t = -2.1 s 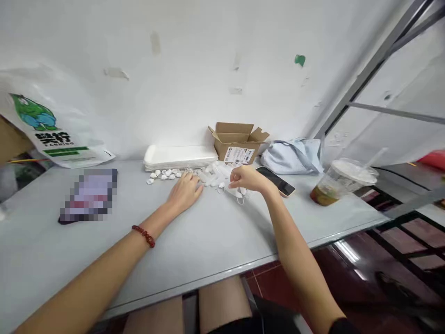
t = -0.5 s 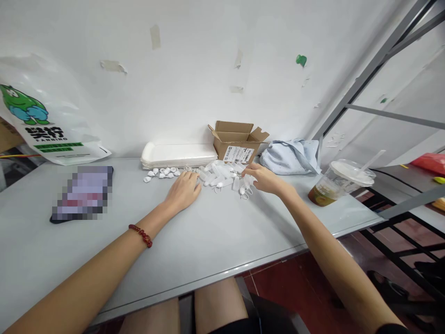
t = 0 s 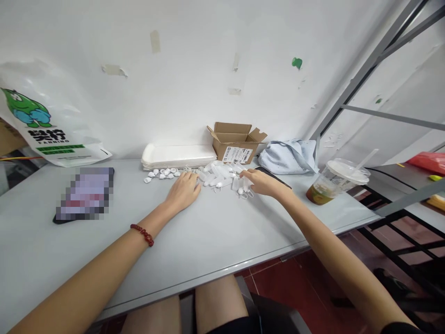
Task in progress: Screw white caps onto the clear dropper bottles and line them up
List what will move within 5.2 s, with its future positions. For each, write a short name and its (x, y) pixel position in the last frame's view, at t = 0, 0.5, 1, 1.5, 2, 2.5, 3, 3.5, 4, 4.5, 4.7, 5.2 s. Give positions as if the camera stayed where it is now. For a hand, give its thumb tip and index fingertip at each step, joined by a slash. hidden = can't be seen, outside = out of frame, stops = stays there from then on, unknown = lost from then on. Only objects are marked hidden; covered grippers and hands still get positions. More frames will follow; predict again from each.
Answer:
bunch of clear dropper bottles: (243, 185) (240, 189) (253, 178) (238, 178) (219, 186) (221, 190) (231, 183) (232, 182) (183, 179) (183, 185) stops
left hand: (199, 184)/(200, 178) (198, 184)/(200, 179) (198, 184)/(200, 180) (197, 184)/(199, 180) (196, 184)/(199, 180) (196, 184)/(199, 180) (199, 186)/(201, 185) (196, 180)/(200, 182) (182, 186)/(183, 185) (181, 188)/(184, 185) (183, 186)/(180, 189) (190, 191)/(187, 189)
right hand: (255, 185)/(240, 179) (252, 189)/(239, 189) (245, 181)/(250, 183) (242, 187)/(248, 186) (230, 188)/(224, 186) (231, 190)/(227, 187) (238, 187)/(234, 180) (239, 187)/(235, 180) (180, 190)/(186, 181) (182, 199)/(188, 185) stops

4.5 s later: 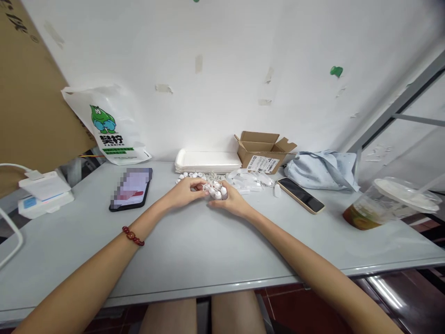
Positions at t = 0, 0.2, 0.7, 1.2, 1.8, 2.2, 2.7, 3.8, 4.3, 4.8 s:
bunch of clear dropper bottles: (218, 190) (218, 189) (219, 189) (222, 191) (221, 189) (217, 190) (218, 191) (243, 196) (224, 193) (222, 194)
left hand: (210, 193)/(211, 190) (212, 191)/(208, 193) (218, 197)/(214, 194) (215, 190)/(213, 195) (217, 189)/(215, 187) (208, 182)/(208, 186) (217, 188)/(218, 192) (210, 182)/(209, 182) (217, 188)/(217, 187) (217, 188)/(216, 191)
right hand: (209, 203)/(215, 190) (210, 200)/(216, 189) (209, 203)/(215, 189) (215, 200)/(218, 191) (216, 199)/(218, 189) (215, 199)/(215, 190) (214, 199)/(213, 191) (247, 212)/(249, 201) (218, 207)/(220, 195) (218, 206)/(219, 197)

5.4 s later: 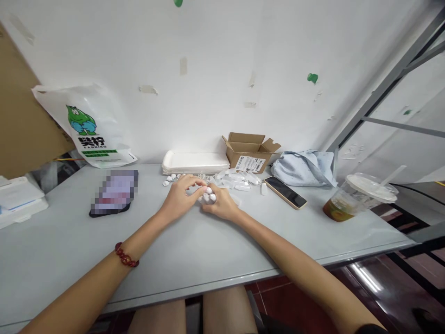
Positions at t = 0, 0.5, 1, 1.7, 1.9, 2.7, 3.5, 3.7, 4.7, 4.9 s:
left hand: (204, 186)/(206, 186) (193, 176)/(193, 179) (201, 196)/(203, 195) (201, 196)/(200, 197) (201, 194)/(194, 201) (203, 197)/(189, 208) (205, 191)/(205, 191) (209, 193)/(208, 189) (205, 190)/(199, 200) (205, 192)/(198, 202)
right hand: (204, 206)/(205, 195) (202, 204)/(204, 194) (201, 202)/(206, 193) (201, 203)/(206, 194) (201, 204)/(206, 193) (203, 206)/(205, 196) (207, 198)/(213, 190) (206, 198)/(210, 189) stops

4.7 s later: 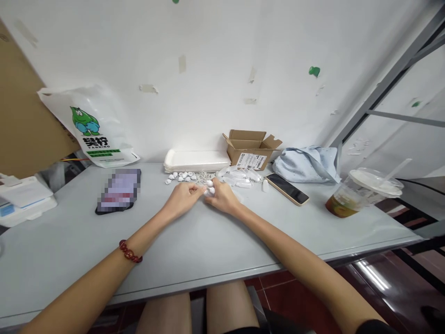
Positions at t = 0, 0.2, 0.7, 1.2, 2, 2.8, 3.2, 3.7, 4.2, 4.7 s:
left hand: (206, 188)/(201, 198) (206, 189)/(200, 200) (208, 192)/(205, 191) (208, 191)/(205, 193) (209, 193)/(204, 197) (208, 191)/(197, 200) (206, 190)/(199, 200) (203, 190)/(197, 201) (207, 190)/(202, 193) (210, 198)/(215, 192)

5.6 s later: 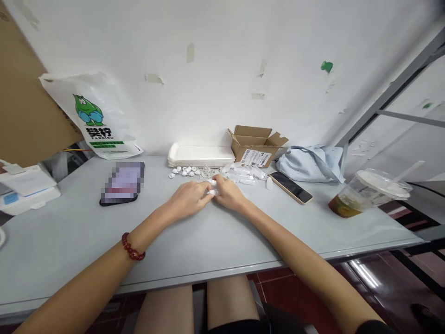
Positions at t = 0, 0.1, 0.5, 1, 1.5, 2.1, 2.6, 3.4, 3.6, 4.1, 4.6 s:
handful of white caps: hidden hidden hidden hidden hidden (195, 177) (201, 183) (199, 184) (199, 185) (199, 189) (201, 192)
left hand: (211, 194)/(210, 194) (213, 194)/(211, 195) (214, 188)/(206, 199) (214, 189)/(212, 190) (213, 185)/(208, 196) (210, 180)/(208, 178) (212, 185)/(212, 185) (213, 182)/(206, 192) (213, 179)/(205, 189) (209, 184)/(202, 190) (211, 184)/(204, 194)

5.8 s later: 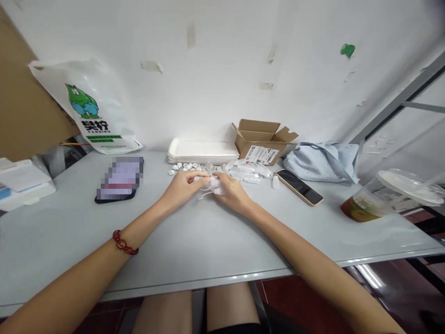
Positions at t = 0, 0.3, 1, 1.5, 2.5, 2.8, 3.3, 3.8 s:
handful of white caps: (197, 179) (198, 185) (194, 184) (191, 179) (200, 182) (200, 183) (167, 169) (164, 170)
left hand: (210, 180)/(210, 180) (210, 185)/(209, 191) (207, 181)/(205, 188) (206, 182)/(203, 189) (212, 188)/(201, 194) (212, 190)/(201, 196) (171, 159)/(176, 161) (156, 157)/(157, 160)
right hand: (215, 193)/(210, 176) (211, 197)/(208, 180) (216, 194)/(215, 187) (216, 193)/(215, 185) (215, 195)/(214, 185) (214, 195)/(214, 185) (217, 190)/(217, 180) (213, 194)/(212, 185)

